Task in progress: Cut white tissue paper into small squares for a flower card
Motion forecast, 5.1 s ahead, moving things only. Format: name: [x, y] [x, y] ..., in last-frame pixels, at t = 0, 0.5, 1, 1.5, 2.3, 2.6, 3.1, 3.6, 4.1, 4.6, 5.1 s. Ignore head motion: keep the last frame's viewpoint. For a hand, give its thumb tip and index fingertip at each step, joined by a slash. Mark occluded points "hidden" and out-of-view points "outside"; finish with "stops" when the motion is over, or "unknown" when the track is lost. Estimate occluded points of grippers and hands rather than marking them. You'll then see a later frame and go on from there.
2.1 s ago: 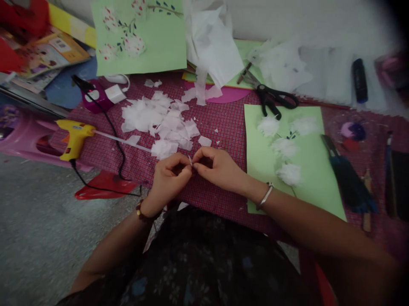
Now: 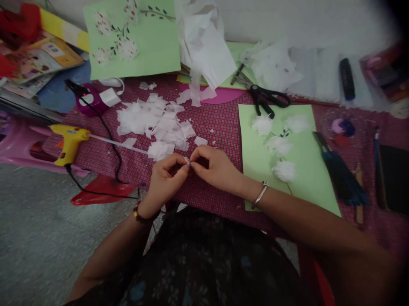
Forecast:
small white tissue square: [187, 161] [186, 163] [186, 164] [186, 165] [188, 160] [199, 124] [201, 134] [203, 142] [205, 145] [207, 167] [207, 167]
small white tissue piece: [201, 141] [201, 141] [201, 141] [201, 141] [201, 141] [201, 141] [201, 141] hidden hidden hidden [185, 121]
left hand: [188, 166]/[189, 171] [188, 164]/[186, 162] [185, 166]/[184, 153] [186, 163]/[184, 154] [183, 162]/[179, 146] [135, 141]/[137, 137] [157, 138]/[160, 129] [171, 136]/[174, 138] [168, 132]/[168, 135] [157, 140]/[157, 133] [174, 138]/[179, 137]
right hand: [193, 164]/[194, 167] [192, 165]/[193, 168] [190, 165]/[191, 167] [191, 167]/[191, 167] [196, 160]/[194, 160] [202, 127]/[205, 127] [205, 142]/[205, 143] [206, 142]/[210, 142] [211, 145]/[213, 145] [192, 132]/[187, 130] [191, 121]/[190, 125]

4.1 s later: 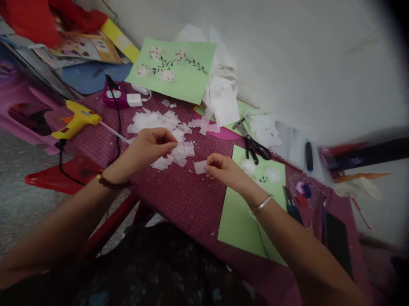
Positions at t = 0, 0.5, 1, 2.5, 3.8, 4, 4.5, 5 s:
small white tissue square: [201, 167] [196, 184] stops
small white tissue piece: hidden hidden [191, 142] [182, 162] hidden hidden [196, 160] [196, 160]
left hand: [177, 146]/[176, 148] [163, 148]/[165, 143] [180, 152]/[182, 152] [179, 160]/[177, 168] [166, 185]/[170, 185] [166, 184]/[170, 185] [160, 183]/[165, 183] [167, 194]/[170, 192]
right hand: [206, 169]/[208, 169] [193, 152]/[189, 149] [195, 144]/[194, 146] [182, 165]/[184, 164] [180, 152]/[175, 146] [178, 148]/[175, 148] [251, 165]/[248, 161] [303, 255]/[295, 246]

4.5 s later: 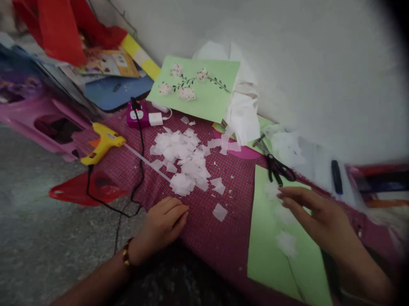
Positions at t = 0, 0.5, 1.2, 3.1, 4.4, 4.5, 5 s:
green card with white tissue flowers: [288, 234] [288, 234] [293, 234] [281, 240] stops
bunch of dark blue pens: [325, 238] [325, 238] [325, 238] outside [323, 161] [328, 159] [320, 159]
left hand: [188, 212]/[193, 212] [195, 225]/[197, 222] [282, 254]/[280, 251] unknown
right hand: [288, 198]/[282, 192] outside/[341, 292] outside outside [327, 169]/[329, 160] [333, 166]/[336, 157] [318, 165]/[322, 158]

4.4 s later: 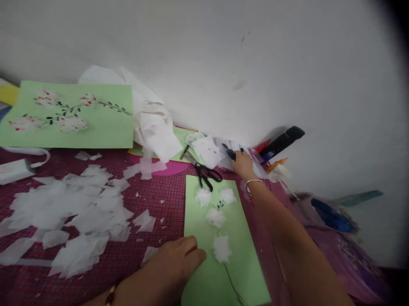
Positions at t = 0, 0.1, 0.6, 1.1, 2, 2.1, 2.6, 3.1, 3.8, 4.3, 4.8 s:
white tissue sheet with paint spots: [208, 150] [208, 150] [208, 150] [202, 148] [178, 213] [177, 223] outside outside outside outside outside
left hand: [190, 260]/[201, 264] [191, 260]/[200, 267] [193, 253]/[199, 263] [194, 254]/[194, 267] unknown
right hand: [234, 159]/[234, 152] [236, 156]/[236, 149] [229, 158]/[230, 152] [204, 161]/[206, 145] [190, 207]/[190, 196] [186, 219]/[187, 207] [194, 291]/[176, 267] unknown

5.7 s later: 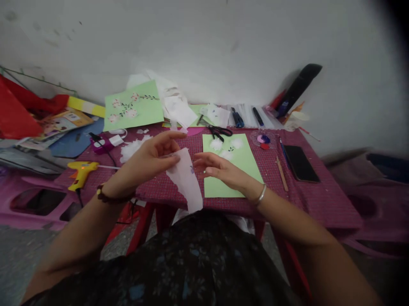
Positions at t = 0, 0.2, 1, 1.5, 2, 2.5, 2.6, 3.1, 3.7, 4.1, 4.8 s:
white tissue sheet with paint spots: [186, 177] [183, 183] [192, 169] [186, 173] [176, 185] [175, 172] [176, 174] [184, 180] [206, 198] [209, 198] [206, 194]
left hand: [184, 160]/[188, 138] [190, 162]/[195, 143] [190, 169]/[195, 167] [197, 173]/[193, 168] [173, 181]/[179, 174] [144, 172]/[170, 166] [164, 179]/[173, 170] [168, 183]/[174, 175] [171, 186]/[170, 193] [146, 174]/[173, 189] [191, 184]/[185, 153]
right hand: [203, 172]/[194, 159] [189, 171]/[185, 163] [192, 156]/[192, 156] [194, 160]/[194, 151] [202, 166]/[190, 160] [187, 165]/[188, 167] [188, 167]/[189, 169] [201, 178]/[196, 171] [239, 183]/[236, 190] [246, 184]/[242, 195] [234, 202]/[226, 170]

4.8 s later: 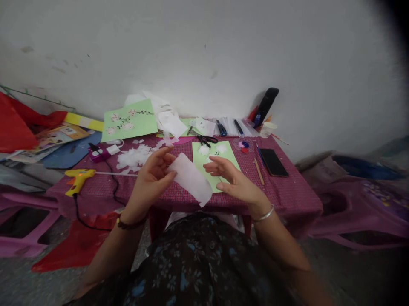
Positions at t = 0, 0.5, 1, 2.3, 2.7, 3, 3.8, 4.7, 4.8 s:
white tissue sheet with paint spots: [191, 178] [203, 174] [205, 171] [193, 175] [174, 171] [161, 173] [170, 169] [191, 173] [196, 182]
left hand: [179, 172]/[175, 148] [180, 156]/[185, 155] [205, 184]/[200, 177] [188, 165]/[189, 173] [167, 167]/[167, 180] [153, 164]/[158, 171] [159, 163]/[160, 171] [191, 182]/[192, 181] [193, 184]/[194, 187]
right hand: [213, 185]/[207, 162] [200, 165]/[198, 162] [204, 164]/[203, 161] [197, 166]/[202, 174] [183, 168]/[184, 171] [190, 162]/[189, 164] [180, 176]/[185, 180] [193, 180]/[192, 176] [197, 175]/[198, 179]

